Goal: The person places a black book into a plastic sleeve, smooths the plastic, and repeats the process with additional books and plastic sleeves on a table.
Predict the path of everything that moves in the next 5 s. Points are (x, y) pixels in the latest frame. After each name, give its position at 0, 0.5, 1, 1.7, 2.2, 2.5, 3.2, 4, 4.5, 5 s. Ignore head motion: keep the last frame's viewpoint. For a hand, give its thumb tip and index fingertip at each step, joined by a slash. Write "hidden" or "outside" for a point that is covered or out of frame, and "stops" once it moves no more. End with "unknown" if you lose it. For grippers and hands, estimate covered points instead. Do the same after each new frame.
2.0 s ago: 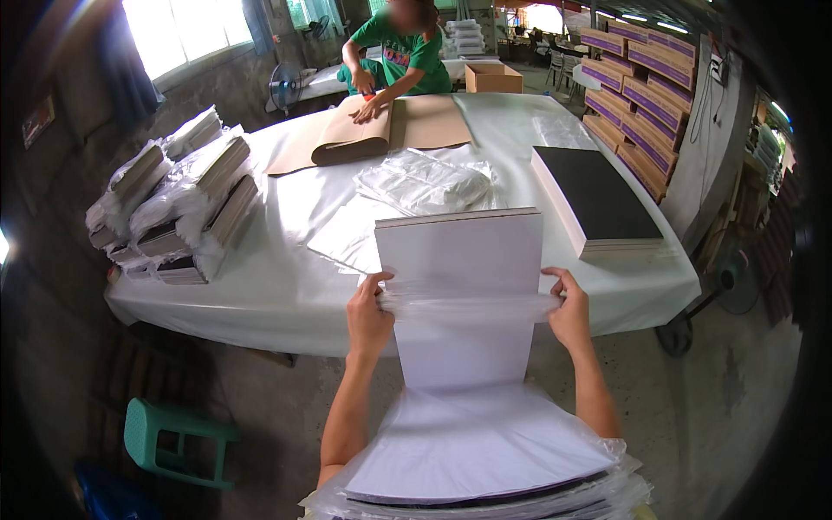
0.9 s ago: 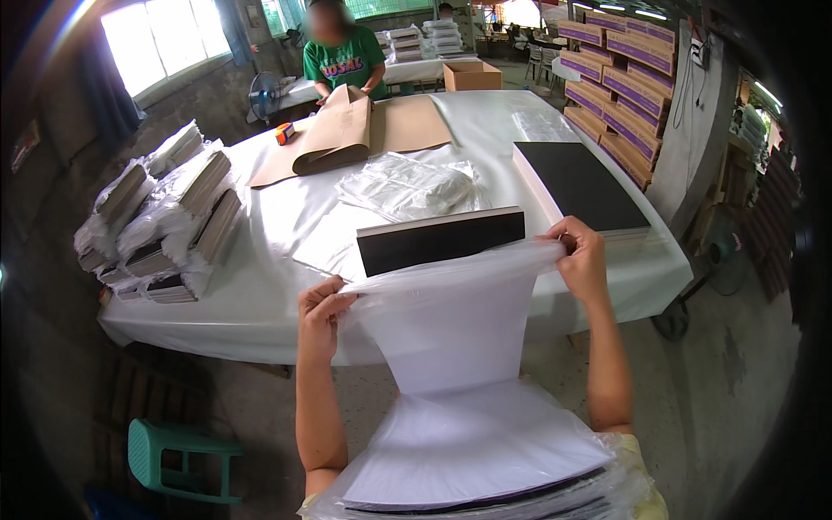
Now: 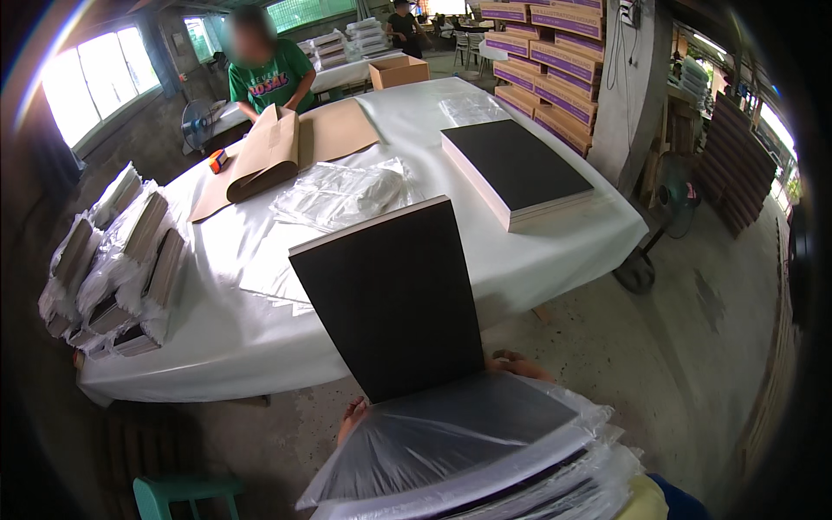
book of black and white sheets: (406, 338) (409, 337) (409, 345) (433, 331) (418, 343) (415, 342) (414, 340) (412, 343) (423, 336) (422, 338)
clear plastic sleeve: hidden hidden hidden (292, 263) (297, 258) (294, 257) (295, 252) (287, 254) (279, 256) (198, 234)
left hand: (361, 404)/(363, 400) (365, 390)/(364, 389) (353, 397)/(352, 397) (324, 282)/(330, 269) (286, 271)/(292, 277) (275, 273)/(284, 284) (279, 273)/(284, 283) (289, 283)/(291, 274) (243, 216)/(241, 208) (99, 196)/(97, 195)
right hand: (501, 362)/(494, 352) (483, 370)/(483, 346) (477, 373)/(482, 340) (494, 363)/(490, 347) (490, 363)/(486, 347) (488, 364)/(485, 348) (488, 362)/(485, 348) (485, 364)/(483, 349) (488, 362)/(488, 349) (495, 366)/(492, 349)

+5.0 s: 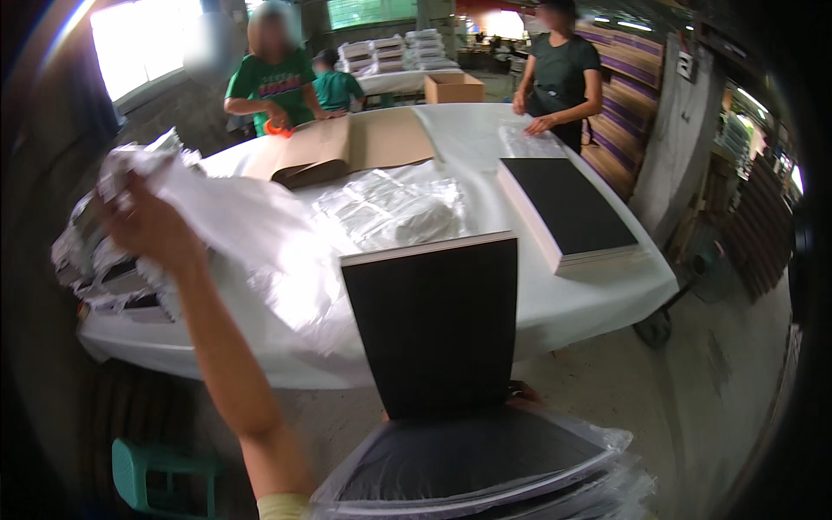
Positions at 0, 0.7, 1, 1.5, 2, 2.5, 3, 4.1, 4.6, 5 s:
book of black and white sheets: (442, 361) (442, 329) stops
clear plastic sleeve: (241, 227) (416, 380) (455, 365) (470, 348) (472, 368) (471, 379) (465, 376) (491, 379) (394, 370) (486, 346)
left hand: (132, 165)/(130, 163) (495, 337)/(477, 330) (466, 305)/(460, 306) (460, 307)/(451, 313) (474, 326)/(470, 313) (470, 332)/(465, 333) (459, 323)/(456, 327) (409, 461)/(433, 418) (343, 451)/(411, 406) (350, 446)/(422, 396)
right hand: (510, 401)/(510, 383) (500, 349)/(506, 295) (519, 287)/(512, 253) (512, 299)/(529, 253) (502, 310)/(515, 274) (505, 315)/(500, 315) (506, 315)/(501, 324) (582, 264)/(574, 278) (555, 330)/(516, 334) (630, 283)/(573, 253)

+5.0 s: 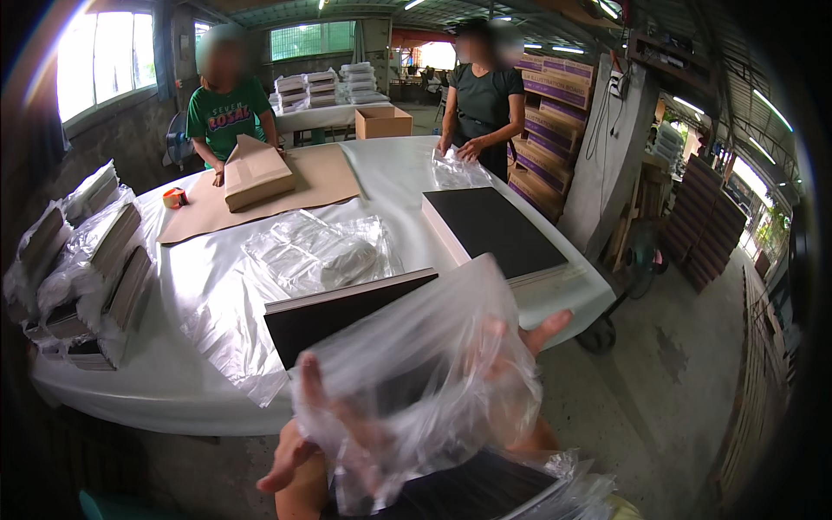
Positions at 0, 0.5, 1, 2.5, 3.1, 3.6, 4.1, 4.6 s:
book of black and white sheets: (369, 369) (369, 369) (377, 392) (355, 381) (345, 395) (374, 395) stops
clear plastic sleeve: (416, 383) (375, 393) (366, 327) (370, 401) (400, 441) (419, 449) (422, 472) (421, 483)
left hand: (294, 487)/(358, 436) (299, 471)/(342, 413) (273, 345)/(268, 300) (262, 417)/(269, 419) (328, 449)/(336, 427) (328, 448)/(331, 435) (334, 456)/(335, 452) (333, 451)/(327, 448)
right hand: (563, 307)/(502, 284) (472, 357)/(468, 340) (456, 305)/(452, 261) (479, 336)/(494, 334) (517, 404)/(500, 355) (480, 429)/(473, 406) (463, 435)/(463, 415) (446, 440)/(450, 410)

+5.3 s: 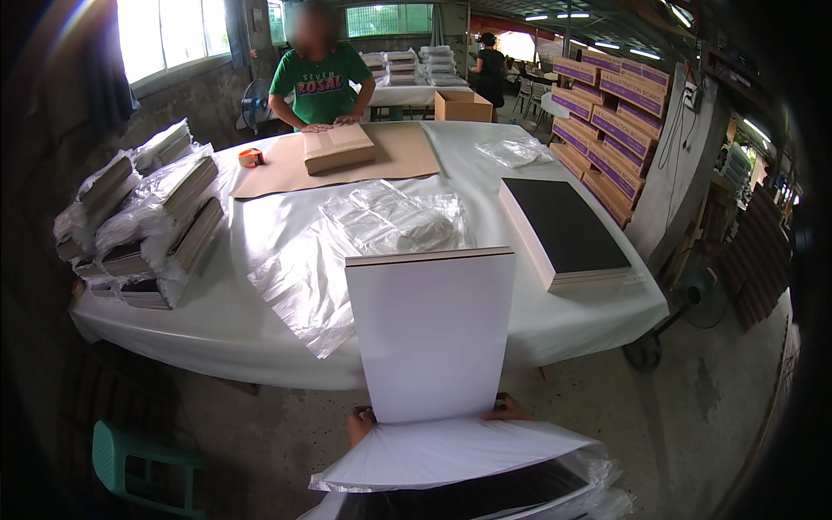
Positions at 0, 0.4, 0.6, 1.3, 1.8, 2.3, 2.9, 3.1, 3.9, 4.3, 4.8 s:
clear plastic sleeve: hidden hidden hidden (302, 294) (302, 281) (312, 282) (266, 264) (248, 312) (451, 404) (437, 418) (453, 386)
loose pile of clear plastic sleeves: (306, 289) (306, 289) (306, 289) (306, 289) (306, 289) (306, 289) (306, 289) (306, 289) (302, 293) (306, 265) (309, 285)
left hand: (368, 410)/(367, 411) (367, 409)/(367, 410) (367, 408)/(367, 410) (320, 392)/(314, 391) (336, 325)/(332, 314) (298, 258)/(298, 260) (176, 211)/(176, 212) (150, 314)/(146, 301) (340, 330)/(327, 307) (361, 300)/(360, 281) (299, 260)/(285, 252)
right hand: (481, 418)/(489, 398) (482, 418)/(490, 396) (481, 419)/(489, 396) (482, 418)/(488, 393) (483, 414)/(490, 394) (486, 413)/(493, 393) (491, 414)/(499, 399) (518, 399)/(525, 380) (477, 390)/(469, 376) (458, 421)/(445, 411) (475, 377)/(479, 345)

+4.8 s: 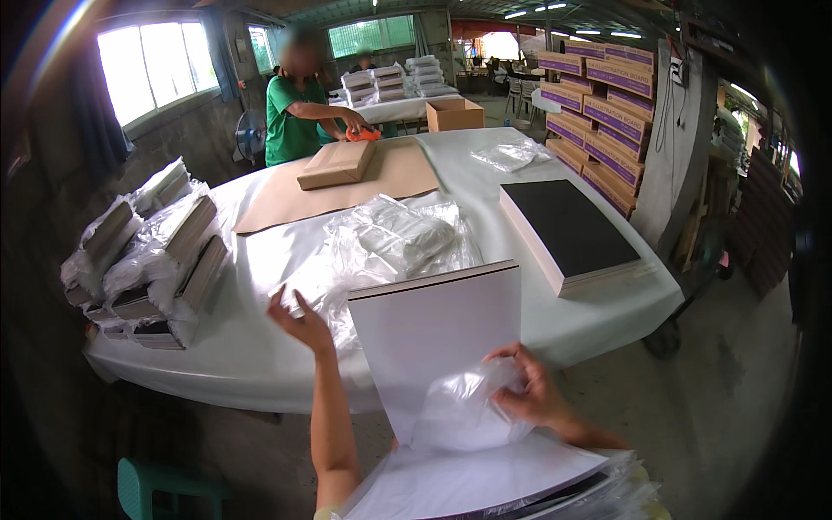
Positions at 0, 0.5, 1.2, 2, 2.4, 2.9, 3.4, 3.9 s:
clear plastic sleeve: (468, 406) (469, 383) (468, 389) (420, 412) (415, 399) (433, 400) (445, 402) (462, 412)
left hand: (304, 294)/(290, 287) (464, 349)/(458, 320) (410, 321)/(419, 335) (336, 376)/(327, 366) (485, 377)/(477, 353) (459, 361)/(456, 361) (462, 366)/(456, 371) (494, 435)/(495, 423)
right hand: (489, 396)/(490, 364) (489, 351)/(496, 336) (503, 313)/(496, 292) (494, 345)/(491, 331) (481, 361)/(478, 358) (477, 356)/(481, 350) (485, 355)/(493, 358) (494, 348)/(499, 353)

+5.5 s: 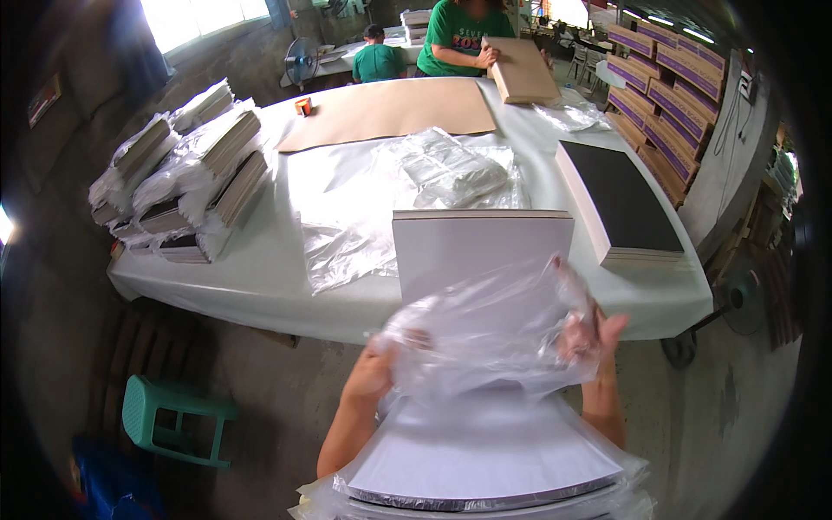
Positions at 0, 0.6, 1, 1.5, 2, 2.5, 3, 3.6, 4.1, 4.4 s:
clear plastic sleeve: (487, 331) (497, 356) (495, 305) (487, 262) (484, 288) (497, 309) (496, 356) (462, 449) (468, 470) (471, 472)
left hand: (394, 338)/(413, 332) (406, 443)/(451, 406) (404, 322)/(397, 298) (388, 279)/(400, 224) (387, 289)/(393, 275) (416, 303)/(430, 285) (430, 346)/(440, 327) (403, 382)/(404, 378) (407, 376)/(402, 370) (346, 358)/(337, 350)
right hand: (619, 318)/(568, 292) (567, 285)/(571, 272) (589, 260)/(595, 236) (570, 249)/(575, 217) (595, 261)/(601, 260) (612, 300)/(613, 289) (617, 349)/(597, 299) (541, 382)/(540, 371) (532, 392)/(535, 370) (550, 384)/(562, 351)

